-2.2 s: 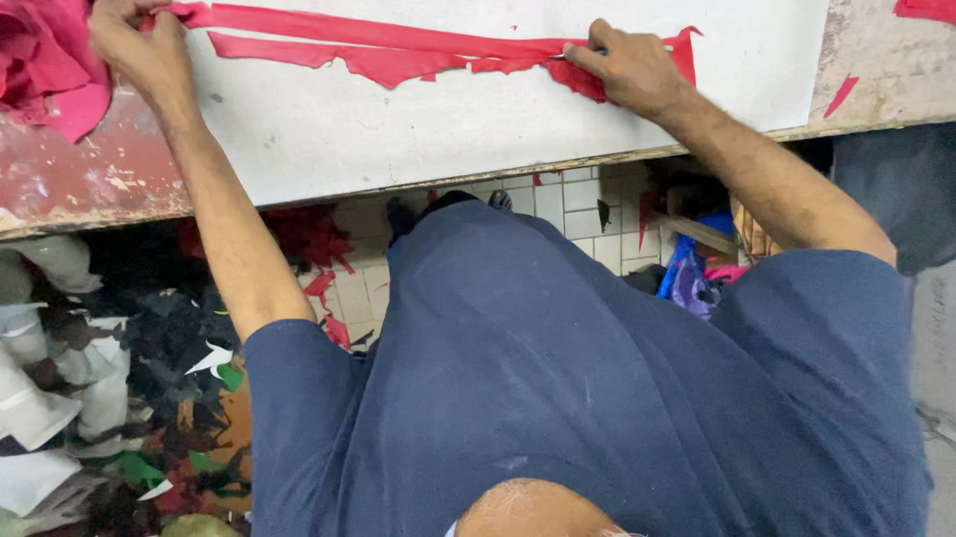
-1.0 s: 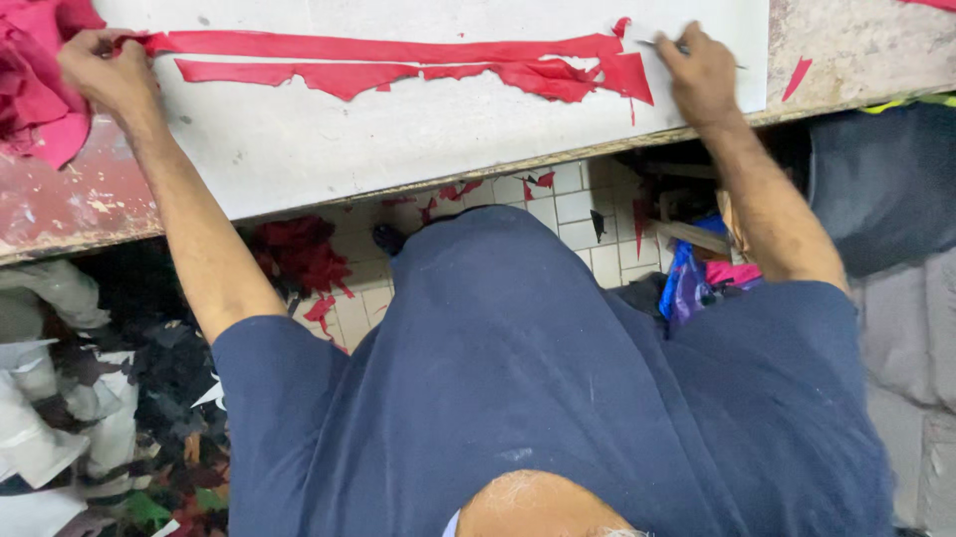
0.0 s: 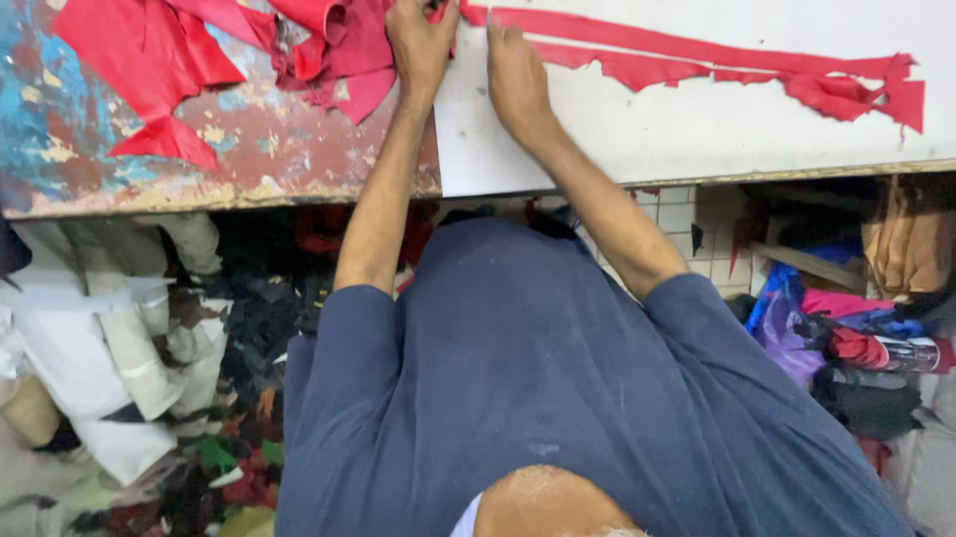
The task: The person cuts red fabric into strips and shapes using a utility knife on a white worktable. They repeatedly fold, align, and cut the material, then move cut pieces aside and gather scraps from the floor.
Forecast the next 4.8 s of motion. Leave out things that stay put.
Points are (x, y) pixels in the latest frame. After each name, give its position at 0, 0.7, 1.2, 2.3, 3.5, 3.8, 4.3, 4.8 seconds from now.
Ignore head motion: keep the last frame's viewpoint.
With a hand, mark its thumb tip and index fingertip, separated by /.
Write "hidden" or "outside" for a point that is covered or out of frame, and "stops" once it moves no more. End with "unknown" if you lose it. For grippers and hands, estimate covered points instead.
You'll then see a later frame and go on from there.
teal utility knife: (491, 25) outside stops
long straight red fabric strip: (680, 46) (678, 54) outside hidden hidden hidden hidden hidden
left hand: outside (533, 78)/(537, 68) (602, 69)/(601, 60) (610, 53)/(609, 46) (294, 181)/(268, 174) (231, 160)/(189, 167) (184, 38)/outside (450, 30)/(453, 25)
right hand: (497, 44)/(495, 30) (721, 74)/(743, 52) outside outside (269, 69)/(229, 56) (351, 178)/(326, 176) (252, 45)/outside outside

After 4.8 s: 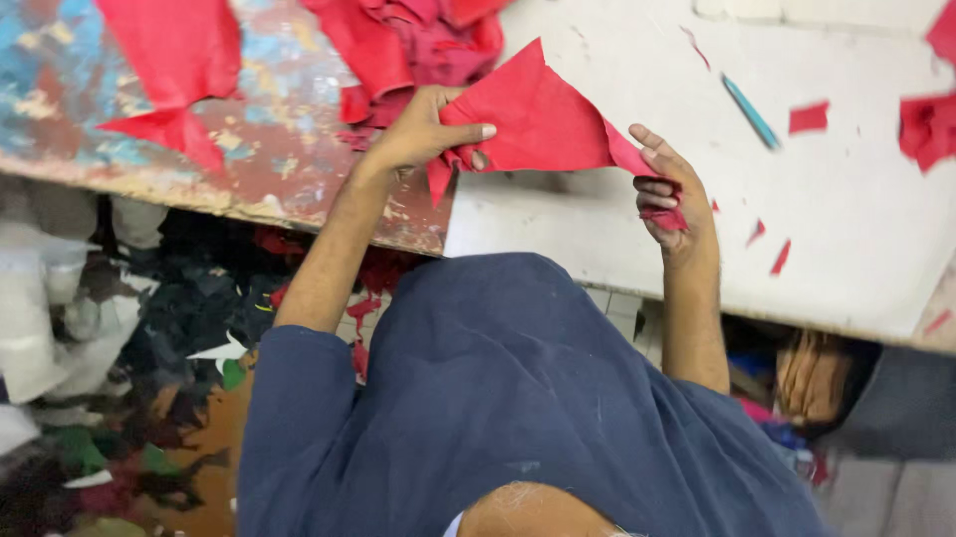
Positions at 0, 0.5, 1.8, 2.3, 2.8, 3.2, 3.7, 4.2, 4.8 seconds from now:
teal utility knife: (750, 112) hidden hidden hidden hidden (728, 241) (731, 296) (723, 238) (762, 252)
triangular red fabric piece with a hole: (541, 127) (633, 212) (649, 225) stops
left hand: (487, 134)/(490, 128) (530, 182)/(509, 179) (688, 279)/(657, 210) (675, 264)/(681, 204) (600, 215)/(613, 167) (711, 228)/(710, 175) (721, 224)/(721, 172) (563, 202)/(587, 167) (548, 202)/(575, 167)
right hand: (651, 147)/(637, 125) (711, 234)/(748, 222) (721, 229)/(733, 228) unknown

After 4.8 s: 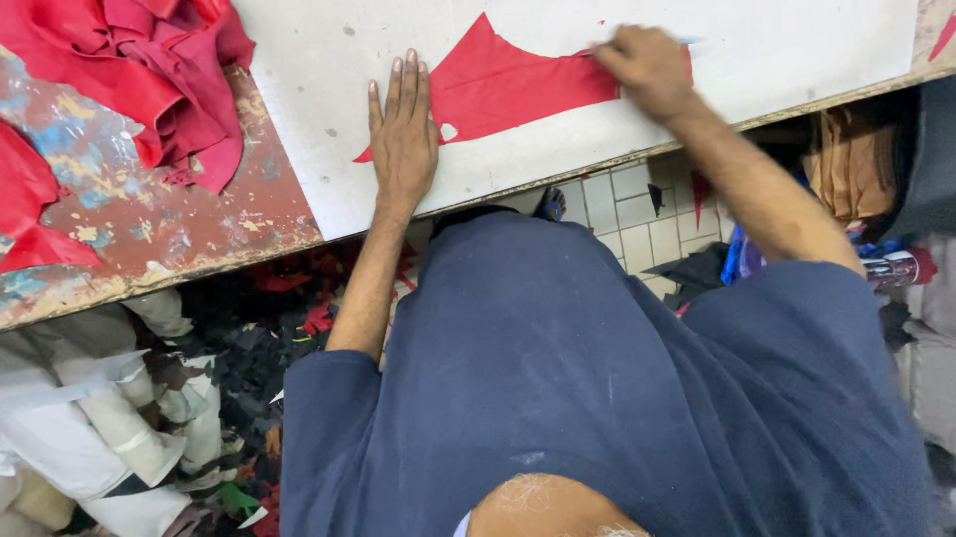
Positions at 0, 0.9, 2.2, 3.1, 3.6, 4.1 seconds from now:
teal utility knife: (657, 45) (493, 190) outside stops
left hand: (420, 116)/(420, 64) (447, 81)/(432, 70) unknown
right hand: (608, 59)/(603, 55) (505, 196)/(494, 174) (729, 5)/outside (363, 182)/(316, 166) unknown

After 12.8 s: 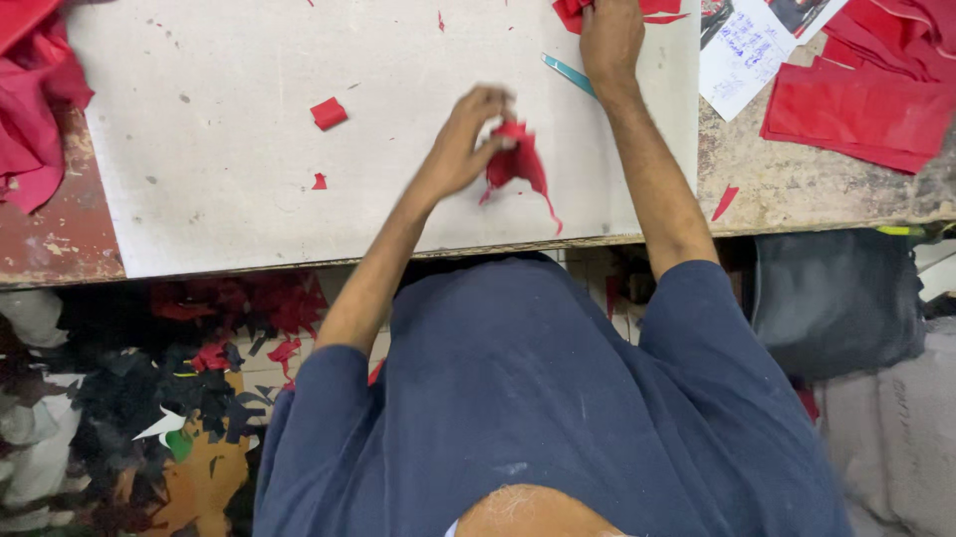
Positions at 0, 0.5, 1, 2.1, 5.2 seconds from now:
crumpled red fabric piece with a thin tail: (515, 161) (550, 95) (584, 31) hidden hidden

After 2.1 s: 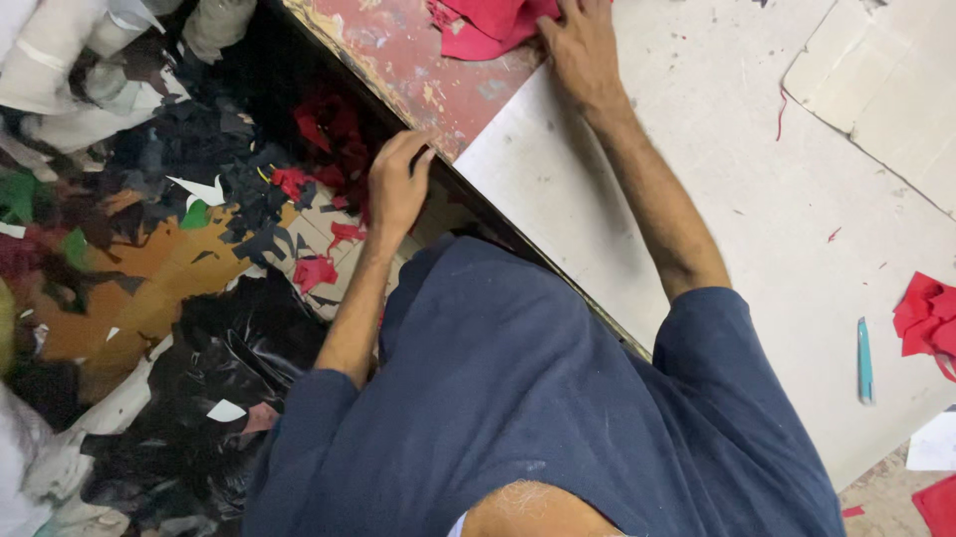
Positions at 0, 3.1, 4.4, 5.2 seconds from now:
large irregular red fabric piece: hidden (728, 272) (711, 296) (707, 289)
left hand: (431, 151)/(430, 130) (659, 192)/(667, 176) (693, 256)/(687, 216) (724, 429)/(746, 369)
right hand: (551, 43)/(545, 27) (765, 379)/(776, 349) (765, 315)/(795, 309) (770, 349)/(793, 326)

